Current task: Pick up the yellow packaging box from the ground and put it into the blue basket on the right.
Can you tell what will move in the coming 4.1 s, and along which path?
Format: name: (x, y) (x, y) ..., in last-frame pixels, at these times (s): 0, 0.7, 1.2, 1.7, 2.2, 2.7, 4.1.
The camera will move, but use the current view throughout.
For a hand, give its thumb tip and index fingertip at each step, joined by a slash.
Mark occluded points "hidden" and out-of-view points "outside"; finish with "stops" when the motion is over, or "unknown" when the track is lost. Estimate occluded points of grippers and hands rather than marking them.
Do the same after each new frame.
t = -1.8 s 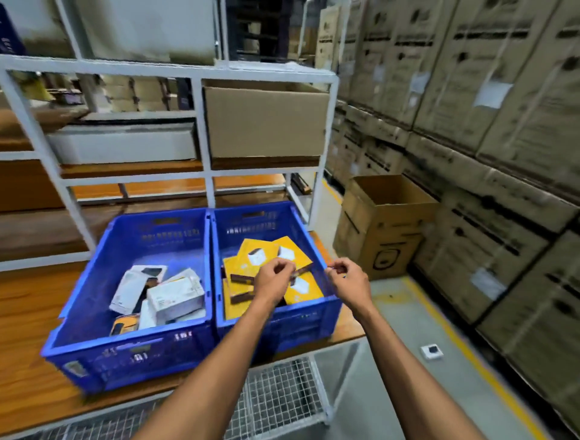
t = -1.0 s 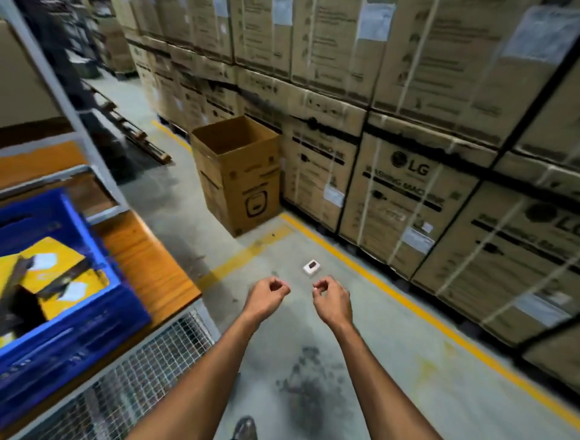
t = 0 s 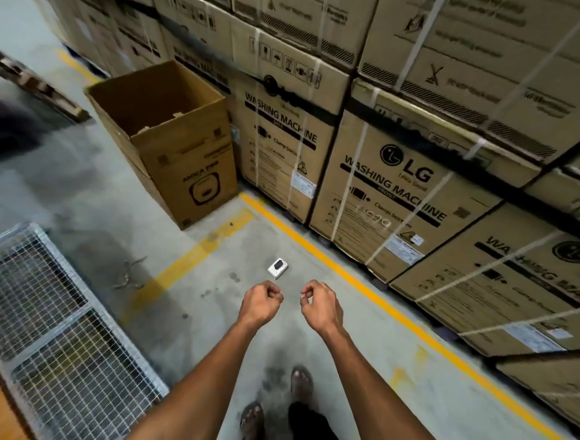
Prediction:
white Halley power bank box: (278, 268) (278, 268) (278, 268) (273, 268) (267, 261) (253, 246) outside
left hand: (277, 296)/(279, 297) (274, 254)/(274, 253) (264, 281)/(262, 279) (261, 272)/(259, 270) (257, 276)/(251, 272) (260, 250)/(243, 245) outside
right hand: (305, 297)/(304, 294) (293, 252)/(294, 249) (275, 278)/(277, 273) (270, 279)/(274, 259) (270, 254)/(266, 261) (268, 234)/(253, 248) outside

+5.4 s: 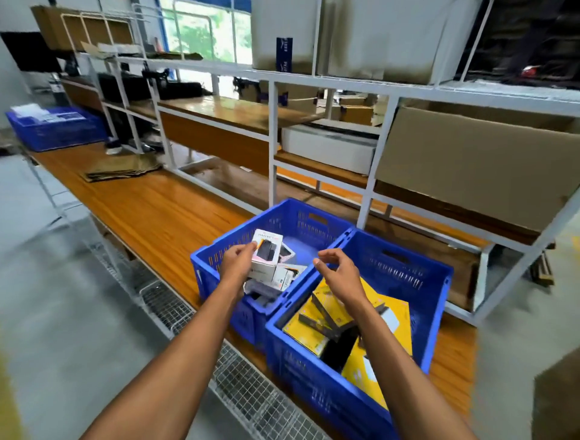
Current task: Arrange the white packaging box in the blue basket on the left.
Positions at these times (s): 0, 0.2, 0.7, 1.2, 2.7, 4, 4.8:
white Halley power bank box: (265, 254) (263, 243) (278, 250) stops
left hand: (254, 241)/(256, 250) (249, 228)/(249, 234) (244, 233)/(244, 239) (249, 256)/(251, 257) (248, 271)/(250, 271) (239, 245)/(238, 222) (252, 249)/(258, 244)
right hand: (316, 260)/(319, 257) (307, 248)/(310, 246) (278, 251)/(281, 250) (276, 268)/(277, 268) (291, 295)/(290, 296) (293, 269)/(309, 274) (276, 248)/(284, 254)

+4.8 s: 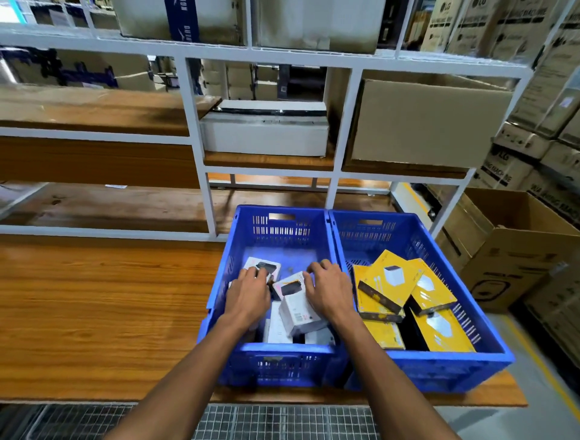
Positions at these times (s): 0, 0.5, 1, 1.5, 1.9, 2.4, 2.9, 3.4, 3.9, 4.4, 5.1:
white Halley power bank box: (263, 269) (263, 269) (267, 257) (270, 253) (269, 232) (267, 228) (262, 230) stops
white Halley power bank box: (290, 287) (290, 287) (290, 287) (290, 287) (290, 287) (290, 287) (290, 287) (290, 287) (290, 287) (299, 289) (276, 233)
left hand: (265, 288)/(263, 278) (264, 267)/(261, 260) (263, 256)/(254, 249) (257, 247)/(261, 243) (254, 236)/(261, 222) (254, 230)/(257, 223) (251, 240)/(251, 234) (254, 238)/(257, 232) (296, 273)/(287, 262) (305, 287)/(308, 275) (283, 232)/(272, 216)
right hand: (306, 272)/(312, 273) (283, 257)/(285, 258) (269, 257)/(270, 256) (270, 255)/(275, 253) (275, 238)/(277, 229) (277, 240)/(273, 228) (272, 250)/(260, 233) (277, 249)/(269, 244) (297, 245)/(293, 242) (305, 246)/(302, 245) (278, 227)/(279, 233)

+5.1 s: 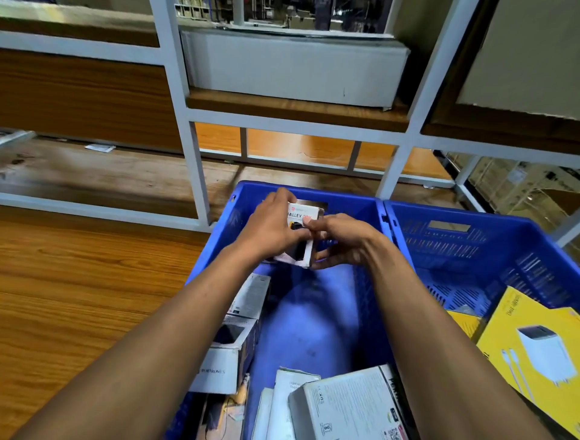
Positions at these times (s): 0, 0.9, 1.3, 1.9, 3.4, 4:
white Halley power bank box: (298, 234) (297, 233) (295, 239) (292, 234) (290, 252) (290, 252)
white Halley power bank box: (224, 353) (224, 353) (224, 353) (224, 353) (319, 252) (321, 216)
left hand: (310, 233)/(294, 204) (278, 232)/(289, 221) (276, 243)/(281, 236) (274, 241)/(280, 232) (306, 235)/(314, 229) (311, 233)/(305, 211)
right hand: (302, 225)/(302, 233) (308, 241)/(304, 232) (299, 255)/(292, 240) (299, 256)/(288, 244) (327, 203)/(315, 241) (344, 182)/(337, 202)

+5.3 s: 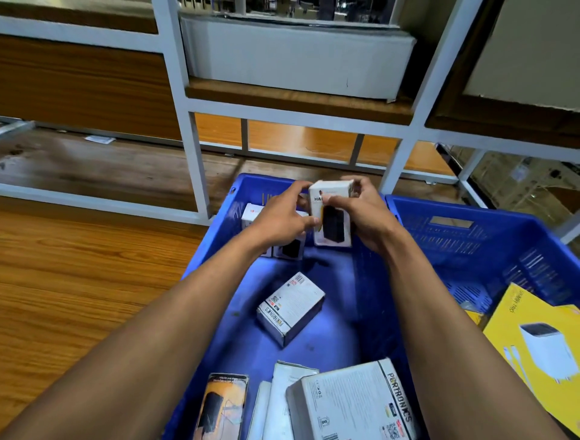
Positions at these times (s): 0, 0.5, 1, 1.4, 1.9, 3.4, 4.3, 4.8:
white Halley power bank box: (332, 213) (330, 224) (322, 236) (332, 235) (319, 244) stops
white Halley power bank box: (291, 308) (291, 308) (291, 308) (291, 308) (292, 308) (310, 208) (271, 243) (257, 252)
left hand: (316, 221)/(314, 189) (303, 226)/(319, 210) (289, 239)/(307, 233) (300, 246)/(314, 249) (317, 309)/(307, 261) (291, 165)/(301, 192) (288, 235)/(287, 216) (275, 237)/(269, 223)
right hand: (325, 202)/(340, 184) (336, 233)/(332, 204) (334, 232)/(336, 217) (344, 226)/(344, 213) (342, 243)/(339, 245) (319, 211)/(318, 209) (301, 251)/(298, 248) (292, 258)/(278, 247)

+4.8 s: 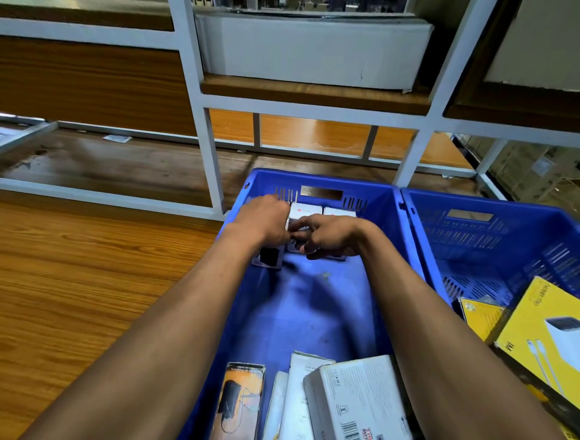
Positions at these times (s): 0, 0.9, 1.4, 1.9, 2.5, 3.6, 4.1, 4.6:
white Halley power bank box: (357, 401) (357, 401) (365, 412) (345, 306) (321, 255) (334, 223) (323, 222) (317, 238)
left hand: (287, 232)/(282, 218) (345, 304)/(340, 306) (374, 362)/(379, 354) (352, 276)/(351, 279) (317, 233)/(323, 243) (325, 238)/(328, 229) (321, 204)/(304, 176) (311, 235)/(319, 202)
right hand: (305, 253)/(290, 242) (326, 240)/(313, 250) (320, 236)/(305, 242) (324, 212)/(316, 230) (337, 255)/(315, 238) (353, 193)/(326, 209) (348, 202)/(332, 211) (333, 253)/(329, 226)

